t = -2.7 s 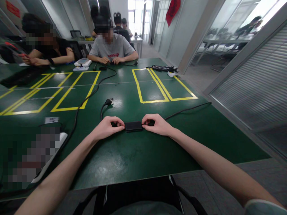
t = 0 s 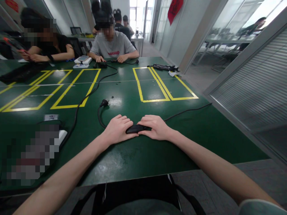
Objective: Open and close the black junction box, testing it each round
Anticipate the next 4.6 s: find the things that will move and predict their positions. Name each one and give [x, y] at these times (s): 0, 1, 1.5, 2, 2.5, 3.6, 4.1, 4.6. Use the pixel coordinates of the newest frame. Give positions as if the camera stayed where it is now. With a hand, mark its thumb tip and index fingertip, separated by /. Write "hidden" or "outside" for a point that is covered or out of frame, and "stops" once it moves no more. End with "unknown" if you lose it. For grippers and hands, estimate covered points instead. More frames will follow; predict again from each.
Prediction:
black junction box lid: [136, 128] [138, 127] [173, 86] [179, 96] [180, 95] [180, 94] [183, 94] [182, 97]
black junction box base: [136, 131] [138, 131] [173, 90] [178, 98] [176, 100] [175, 98] [178, 99] [176, 100]
circuit board with black power cable: hidden hidden hidden hidden [177, 98] [177, 97] [184, 94] [181, 97]
left hand: [139, 134]/[129, 131] [134, 130]/[133, 124] [134, 127]/[140, 120] [133, 126]/[136, 124] stops
right hand: [136, 134]/[137, 130] [138, 134]/[131, 126] [170, 91]/[170, 86] [175, 98]/[175, 93] [182, 95]/[184, 91] [174, 99]/[177, 97] [181, 95]/[184, 92] [175, 99]/[178, 97]

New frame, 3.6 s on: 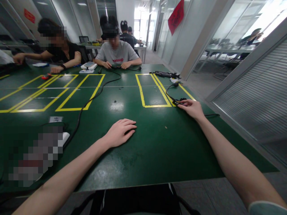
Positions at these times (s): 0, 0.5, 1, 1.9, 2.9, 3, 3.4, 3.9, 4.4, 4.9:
black junction box lid: [183, 100] [186, 100] [184, 103] [140, 124] [135, 121] stops
black junction box base: [178, 105] [181, 105] [178, 106] [141, 144] [138, 144] [137, 145] [137, 144] [136, 137] stops
circuit board with black power cable: [179, 103] [186, 100] [183, 104] [141, 134] [136, 133] [136, 132] [135, 133] [135, 130] [134, 130] [134, 126]
left hand: [134, 130]/[137, 129] [134, 131]/[137, 129] [134, 132]/[137, 129] [136, 145]/[136, 133] [130, 146]/[134, 129] [130, 147]/[134, 129] [129, 139]/[136, 128] [128, 129]/[129, 126] [124, 130]/[127, 129] [124, 127]/[126, 127]
right hand: [177, 105]/[180, 103] [183, 101]/[187, 99] [178, 105]/[180, 103] [145, 136]/[141, 127] [140, 129]/[144, 133] [140, 129]/[144, 132] [139, 131]/[144, 133] [138, 128]/[143, 131] [138, 134]/[137, 125] [143, 125]/[143, 123]

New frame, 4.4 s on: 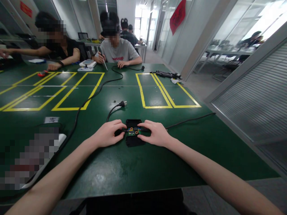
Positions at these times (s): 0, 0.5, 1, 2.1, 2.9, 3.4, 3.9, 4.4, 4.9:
black junction box base: [135, 141] [135, 141] [135, 141] [135, 136] [135, 133] [135, 134] [138, 134] stops
left hand: [123, 132]/[126, 130] [123, 128]/[125, 128] [123, 135]/[125, 136] [124, 133]/[125, 135] [124, 131]/[125, 134] [124, 132]/[126, 132] [129, 135]/[130, 116] stops
right hand: [137, 136]/[137, 127] [143, 126]/[143, 125] [149, 131]/[152, 135] [146, 134]/[146, 135] [144, 132]/[145, 133] [143, 128]/[142, 129] [142, 126]/[138, 123] [144, 125]/[142, 125] [144, 125]/[143, 125]

